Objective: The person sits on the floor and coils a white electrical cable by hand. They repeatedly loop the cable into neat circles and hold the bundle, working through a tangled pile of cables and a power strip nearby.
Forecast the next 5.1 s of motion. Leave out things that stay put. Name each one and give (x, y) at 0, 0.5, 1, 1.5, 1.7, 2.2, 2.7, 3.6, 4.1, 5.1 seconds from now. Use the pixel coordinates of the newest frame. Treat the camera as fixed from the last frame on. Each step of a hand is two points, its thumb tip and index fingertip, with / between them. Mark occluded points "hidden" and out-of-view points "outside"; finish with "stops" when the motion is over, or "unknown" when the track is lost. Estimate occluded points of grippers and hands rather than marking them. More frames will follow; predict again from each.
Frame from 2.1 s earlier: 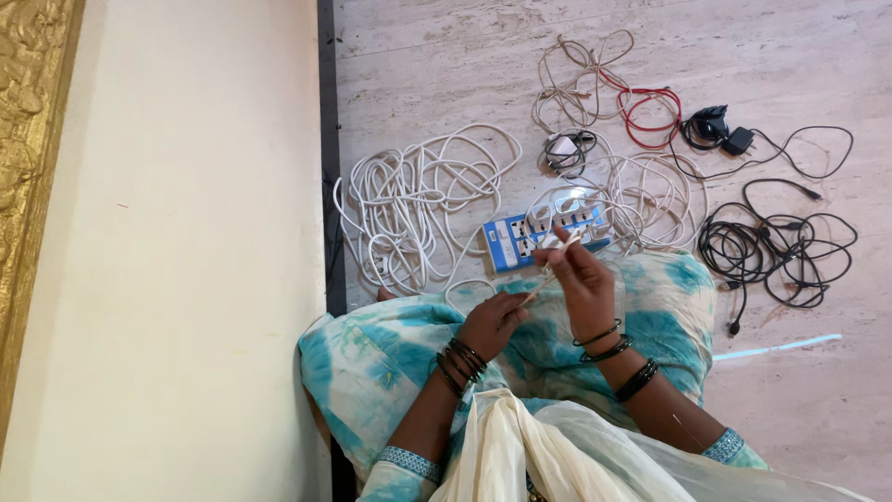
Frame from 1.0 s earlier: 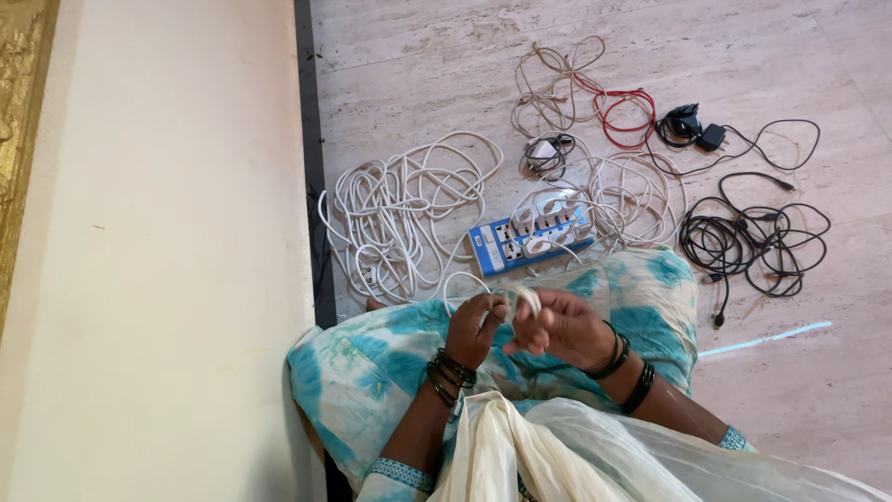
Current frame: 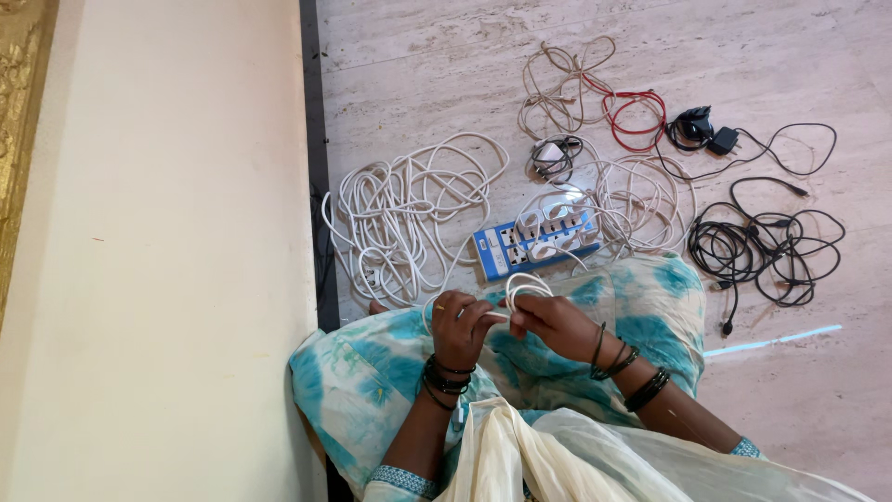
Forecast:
thin white charging cable: (524, 290) (518, 331) (559, 257) (530, 298) (509, 318) (507, 319) (505, 308) (505, 312) (500, 322) (485, 217)
left hand: (504, 316)/(488, 306) (502, 319)/(505, 298) (530, 336)/(529, 310) (501, 319)/(497, 307) (501, 328)/(500, 305) (488, 314)/(493, 281) (501, 316)/(511, 304) (492, 321)/(517, 320) (486, 302)/(501, 308) (437, 299)/(435, 292)
right hand: (515, 316)/(508, 313) (544, 347)/(525, 362) (552, 275)/(545, 235) (513, 334)/(526, 323) (517, 332)/(534, 342) (535, 314)/(511, 340) (508, 315)/(502, 323) (516, 311)/(511, 286) (509, 323)/(500, 298) (491, 240)/(495, 226)

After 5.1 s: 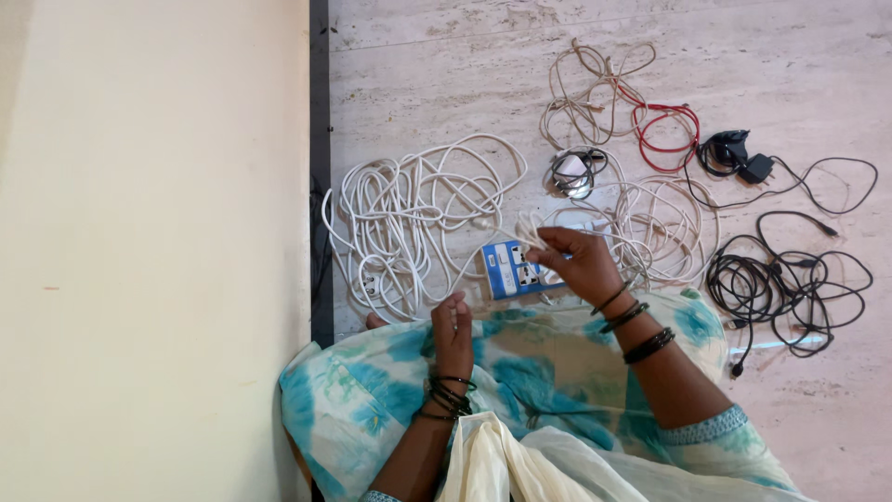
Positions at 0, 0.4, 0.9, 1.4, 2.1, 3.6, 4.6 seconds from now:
thin white charging cable: (531, 231) (556, 130) (591, 107) stops
thick white power cord: (407, 220) (407, 220) (407, 220) (407, 220) (407, 220) (388, 161) (394, 186)
left hand: (463, 306)/(460, 296) (510, 332)/(501, 323) (521, 329)/(517, 326) (560, 322)/(554, 308) (550, 326)/(550, 316) (544, 330)/(544, 320) (445, 266)/(407, 268)
right hand: (532, 256)/(537, 238) (545, 150)/(551, 137) (579, 130)/(598, 114) (583, 117)/(596, 112) (422, 283)/(403, 245) (389, 272)/(372, 257) (556, 242)/(544, 230)

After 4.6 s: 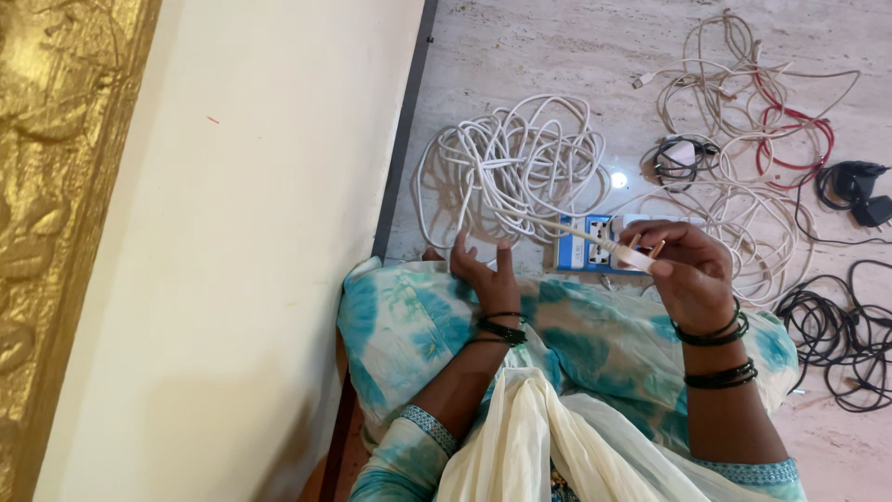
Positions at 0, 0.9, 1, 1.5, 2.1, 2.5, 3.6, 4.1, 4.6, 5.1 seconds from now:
thick white power cord: (516, 167) (526, 189) (517, 185) (516, 174) (488, 180) (490, 176) (708, 402) (577, 261) (485, 195) (486, 202)
left hand: (504, 245)/(462, 234) (473, 173)/(464, 172) (480, 184)/(472, 182) (476, 204)/(473, 185) (350, 209)/(333, 187) (393, 174)/(366, 157) (541, 221)/(484, 159) (478, 158)/(469, 147) (365, 34)/(370, 26) (429, 143)/(418, 89)
right hand: (661, 267)/(649, 249) (511, 271)/(502, 264) (494, 265)/(484, 255) (450, 253)/(448, 239) (534, 233)/(562, 167) (537, 222)/(546, 190) (825, 296)/(764, 272) (891, 158)/(850, 143) (761, 43)/(770, 41) (617, 40)/(611, 46)

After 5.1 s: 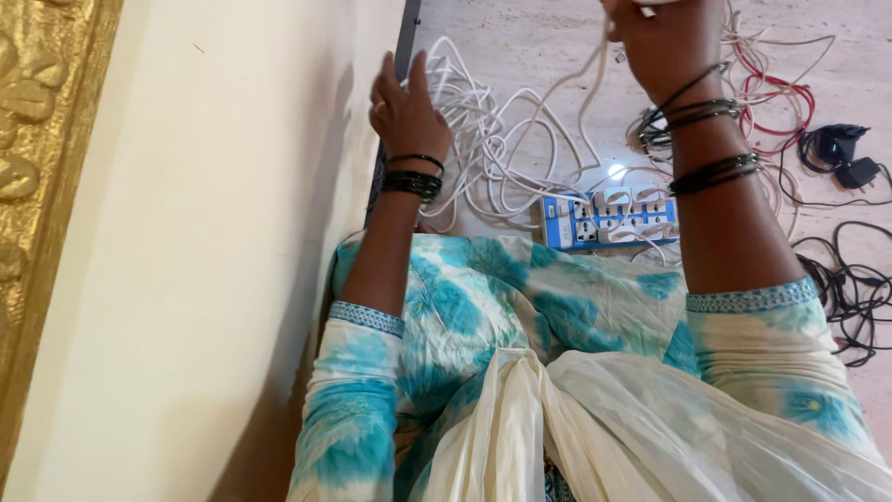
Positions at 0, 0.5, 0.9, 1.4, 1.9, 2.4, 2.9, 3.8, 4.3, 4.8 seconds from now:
thick white power cord: (495, 132) (477, 118) (485, 112) (485, 123) (486, 123) (515, 129) (513, 122) (527, 106) (516, 113) (635, 198)
blue and white power strip: (610, 220) (610, 220) (632, 220) (652, 218) (650, 221) (659, 223) (665, 216) (655, 220) (685, 222) (689, 232)
left hand: (430, 112)/(420, 55) (487, 227)/(486, 204) (487, 149)/(476, 147) (417, 170)/(407, 164) (420, 173)/(404, 157) (560, 258)/(561, 241) (425, 173)/(420, 166) (494, 211)/(487, 170) (411, 156)/(416, 136) (453, 200)/(477, 166)
right hand: outside/(608, 4) (516, 237)/(516, 223) (553, 235)/(546, 231) (564, 226)/(562, 222) (549, 217)/(548, 206) (554, 212)/(556, 193) (550, 209)/(555, 183) (528, 237)/(534, 203) (596, 207)/(603, 183) (580, 212)/(598, 189)

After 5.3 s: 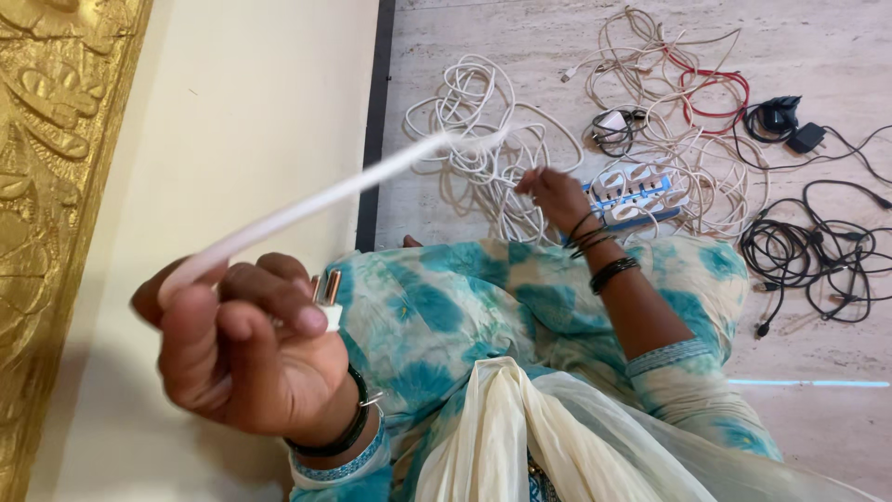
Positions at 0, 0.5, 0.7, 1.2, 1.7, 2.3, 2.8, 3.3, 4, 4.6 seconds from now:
thick white power cord: (471, 146) (498, 158) (508, 147) (510, 163) (518, 163) (523, 169) (508, 174) (505, 177) (499, 176) (512, 179)
left hand: (241, 316)/(205, 282) (455, 218)/(457, 179) (414, 209)/(399, 172) (504, 265)/(508, 233) (567, 344)/(587, 324) (484, 309)/(527, 273) (458, 253)/(488, 220) (536, 266)/(490, 224) (364, 240)/(366, 226) (559, 322)/(559, 280)
right hand: (527, 175)/(522, 182) outside/(833, 90) (583, 239)/(575, 249) (556, 273)/(581, 209) (553, 249)/(544, 234) (542, 258)/(535, 227) (509, 329)/(496, 299) (517, 313)/(512, 294) (546, 303)/(543, 289) (543, 298)/(545, 281)

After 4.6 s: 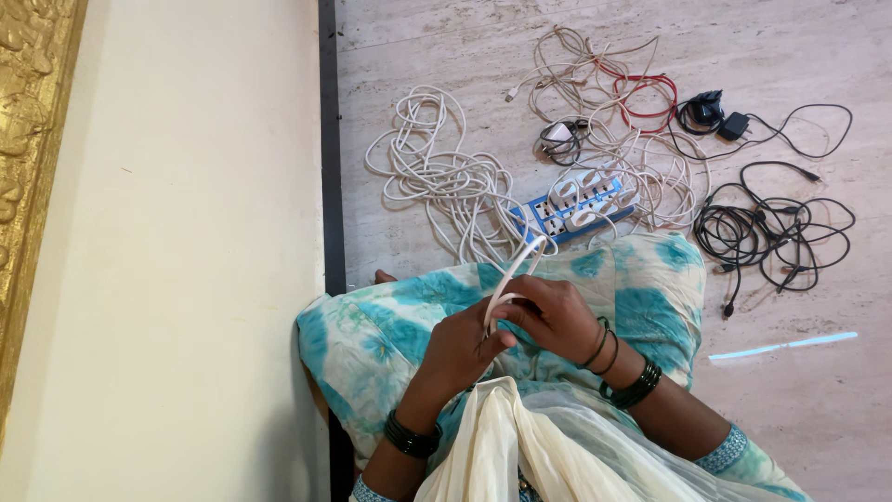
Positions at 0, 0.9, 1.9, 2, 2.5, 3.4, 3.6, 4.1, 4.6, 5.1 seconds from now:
thick white power cord: (453, 202) (444, 222) (371, 239) (377, 232) (400, 207) (448, 210) (404, 212) (231, 400) (333, 275) (431, 224)
left hand: (517, 335)/(514, 292) (446, 293)/(456, 311) (341, 348)/(366, 342) (366, 329)/(385, 325) (413, 264)/(422, 273) (477, 269)/(479, 268) (402, 261)/(411, 267) (276, 453)/(308, 429) (344, 292)/(366, 288) (441, 271)/(449, 264)
right hand: (501, 312)/(501, 296) (522, 281)/(518, 270) (492, 214)/(485, 211) (502, 180)/(493, 178) (516, 202)/(505, 172) (479, 322)/(473, 310) (483, 317)/(473, 307) (481, 245)/(477, 244) (686, 237)/(633, 219) (483, 316)/(474, 269)

